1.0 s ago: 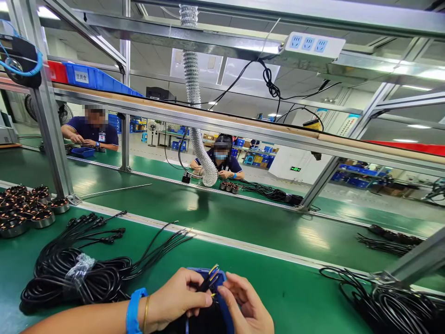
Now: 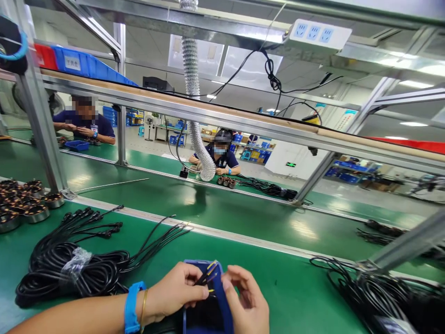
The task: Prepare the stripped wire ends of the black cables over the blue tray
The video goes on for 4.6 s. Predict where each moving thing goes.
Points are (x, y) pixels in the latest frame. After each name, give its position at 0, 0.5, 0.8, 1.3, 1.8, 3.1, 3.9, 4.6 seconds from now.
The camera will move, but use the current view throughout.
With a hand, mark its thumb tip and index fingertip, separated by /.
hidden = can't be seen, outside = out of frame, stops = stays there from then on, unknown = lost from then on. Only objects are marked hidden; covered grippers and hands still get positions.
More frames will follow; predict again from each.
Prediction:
black cable with stripped wire ends: (204, 277) (198, 267) (193, 273) (189, 266) (194, 267) outside stops
left hand: (212, 294)/(201, 291) (207, 282)/(200, 286) (201, 286)/(200, 283) (201, 284)/(199, 280) (205, 289)/(202, 285) (181, 252)/(180, 233) (235, 319)/(234, 310) (294, 281)/(285, 272)
right hand: (227, 276)/(227, 267) (256, 284)/(253, 286) (210, 285)/(206, 279) (207, 281)/(204, 283) (214, 278)/(212, 275) (269, 329)/(258, 319) (245, 312)/(238, 316) (288, 286)/(287, 292)

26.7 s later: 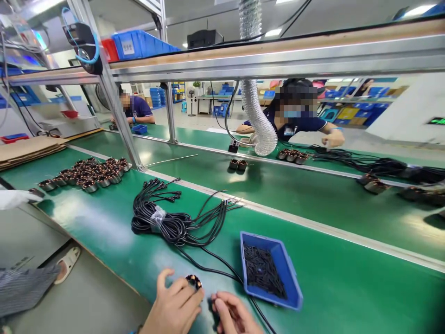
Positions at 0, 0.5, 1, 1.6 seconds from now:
left hand: (201, 301)/(205, 294) (198, 297)/(204, 293) (195, 293)/(206, 292) (192, 297)/(204, 292)

